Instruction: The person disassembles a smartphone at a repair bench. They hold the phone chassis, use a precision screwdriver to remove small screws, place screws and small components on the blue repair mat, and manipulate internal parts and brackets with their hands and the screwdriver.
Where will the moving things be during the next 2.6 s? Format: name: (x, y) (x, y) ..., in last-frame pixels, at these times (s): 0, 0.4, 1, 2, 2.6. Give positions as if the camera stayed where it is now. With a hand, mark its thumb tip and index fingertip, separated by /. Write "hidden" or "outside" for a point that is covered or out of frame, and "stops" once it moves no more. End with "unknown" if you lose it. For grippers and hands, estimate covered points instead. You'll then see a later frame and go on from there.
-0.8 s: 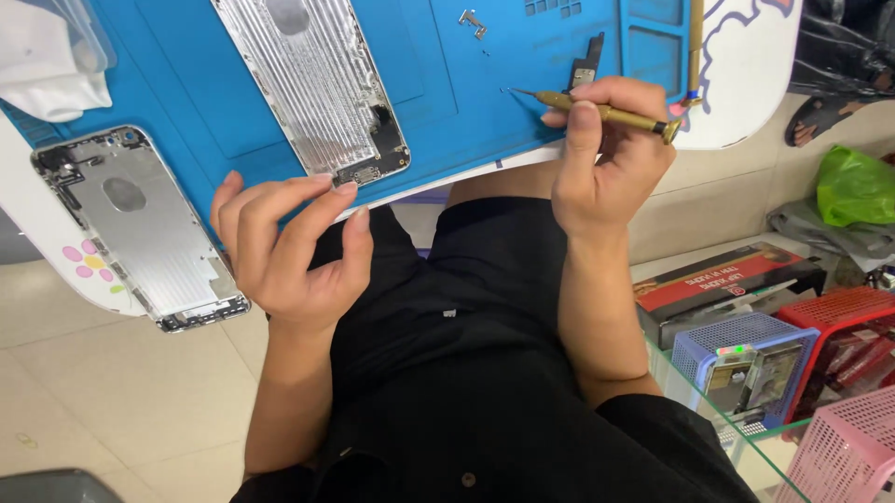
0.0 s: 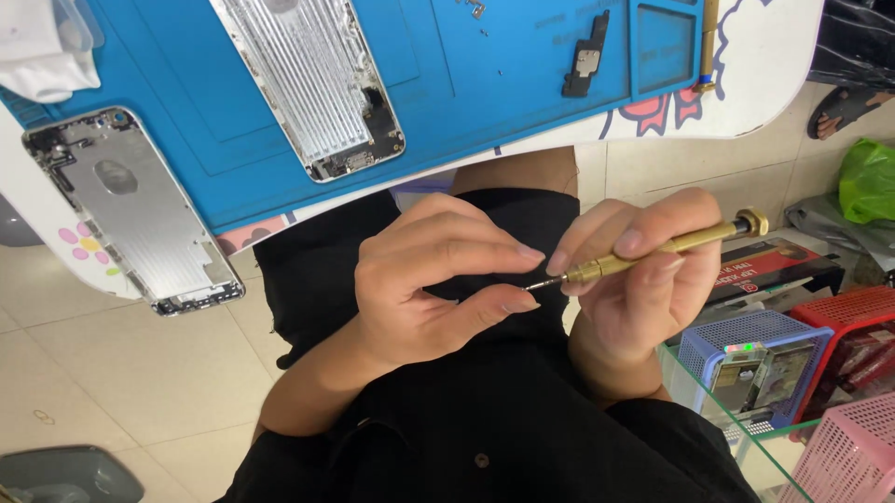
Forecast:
gold precision screwdriver: (652, 253) (631, 333) (623, 397) (613, 393) (615, 387)
left hand: (535, 303)/(524, 255) (513, 375)/(497, 351) (494, 365)/(469, 356) stops
right hand: (677, 257)/(642, 238) (655, 362)/(623, 313) (624, 425)/(622, 359) (596, 422)/(607, 353) (604, 418)/(609, 354)

